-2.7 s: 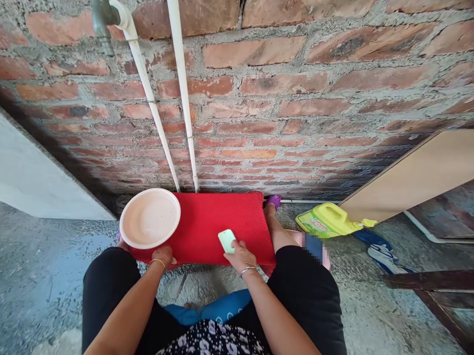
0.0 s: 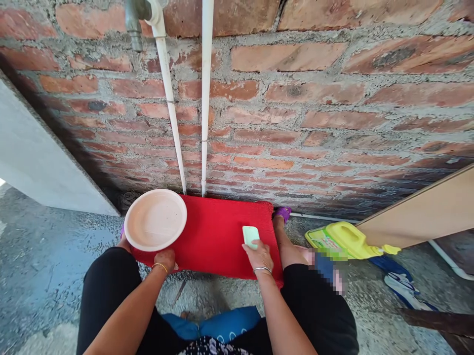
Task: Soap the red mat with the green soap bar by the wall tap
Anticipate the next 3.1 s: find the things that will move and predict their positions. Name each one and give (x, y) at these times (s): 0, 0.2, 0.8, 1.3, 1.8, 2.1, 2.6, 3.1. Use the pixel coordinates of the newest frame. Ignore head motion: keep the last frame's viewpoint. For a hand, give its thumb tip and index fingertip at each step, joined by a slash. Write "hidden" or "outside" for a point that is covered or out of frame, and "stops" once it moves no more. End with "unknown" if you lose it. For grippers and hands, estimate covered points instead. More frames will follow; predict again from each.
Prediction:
light green soap bar: (251, 237) (250, 236) (224, 228) (221, 229) (234, 224) (246, 227) (211, 221) (243, 244)
right hand: (243, 244)/(249, 242) (243, 243)/(248, 241) (221, 239)/(225, 233) (218, 239)/(222, 234) (230, 233)/(235, 229) (237, 233)/(243, 233) (212, 231)/(215, 226) (246, 258)/(246, 250)

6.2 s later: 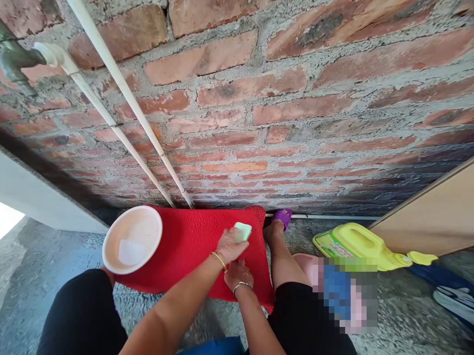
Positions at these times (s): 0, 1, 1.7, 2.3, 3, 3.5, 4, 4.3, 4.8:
light green soap bar: (241, 233) (187, 240) (196, 252) (210, 262) (199, 271) (154, 276) (205, 300) (161, 275) (163, 274)
left hand: (243, 243)/(237, 232) (193, 247)/(185, 240) (199, 262)/(193, 252) (212, 275)/(205, 260) (204, 287)/(194, 267) (159, 284)/(153, 275) (205, 325)/(204, 297) (167, 283)/(161, 274) unknown

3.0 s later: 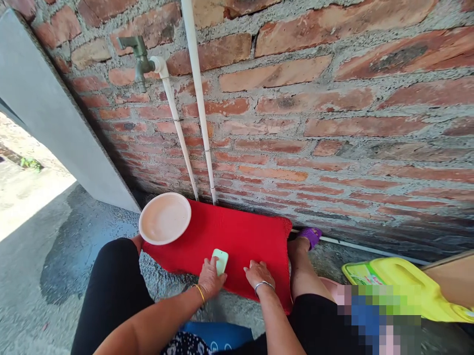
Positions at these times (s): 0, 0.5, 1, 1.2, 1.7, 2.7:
light green soap bar: (219, 261) (179, 255) (223, 287) (185, 255) (187, 255) (190, 255)
left hand: (224, 277)/(215, 257) (183, 262)/(177, 253) (222, 308)/(221, 285) (190, 263)/(184, 255) unknown

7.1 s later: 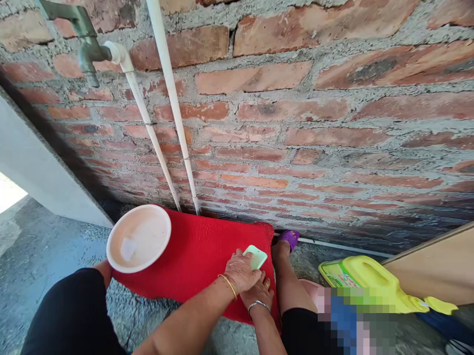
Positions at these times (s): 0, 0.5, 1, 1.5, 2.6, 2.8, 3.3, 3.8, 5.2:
light green soap bar: (254, 257) (184, 245) (215, 245) (243, 259) (193, 271) (231, 303) (214, 292) (187, 266) (189, 302)
left hand: (261, 272)/(253, 258) (188, 254)/(183, 245) (221, 256)/(213, 245) (250, 273)/(241, 258) (197, 286)/(191, 268) (229, 328)/(225, 296) (214, 316)/(209, 288) (192, 277)/(185, 266) (185, 323)/(184, 297)

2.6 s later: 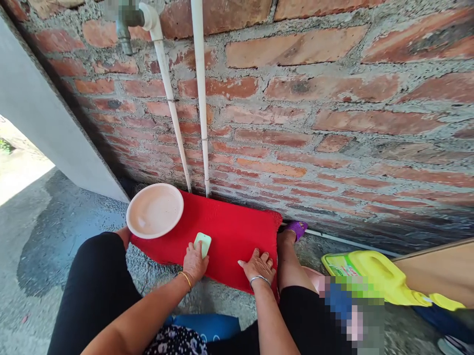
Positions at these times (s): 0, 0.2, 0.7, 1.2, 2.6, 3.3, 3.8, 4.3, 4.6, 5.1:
light green soap bar: (202, 245) (234, 273) (220, 263) (197, 240) (197, 268) (213, 273) (197, 252) (190, 236) (229, 268) (217, 253)
left hand: (205, 256)/(200, 242) (231, 292)/(229, 267) (219, 281)/(215, 260) (201, 249)/(195, 239) (193, 284)/(193, 264) (208, 289)/(208, 267) (196, 264)/(192, 249) (193, 244)/(186, 235) (226, 285)/(224, 264) (217, 268)/(213, 252)

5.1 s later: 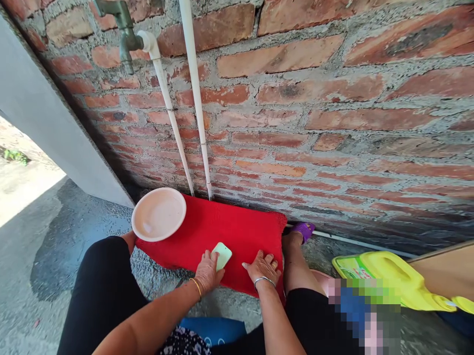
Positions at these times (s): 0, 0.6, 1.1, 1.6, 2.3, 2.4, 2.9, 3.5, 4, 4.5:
light green soap bar: (221, 255) (216, 239) (201, 226) (217, 232) (205, 230) (198, 229) (206, 236) (212, 235) (230, 243) (196, 219)
left hand: (221, 271)/(217, 254) (218, 252)/(212, 240) (205, 232)/(198, 225) (220, 242)/(214, 232) (208, 238)/(203, 230) (202, 236)/(195, 229) (209, 245)/(204, 236) (214, 246)/(210, 236) (232, 254)/(226, 240) (202, 225)/(194, 221)

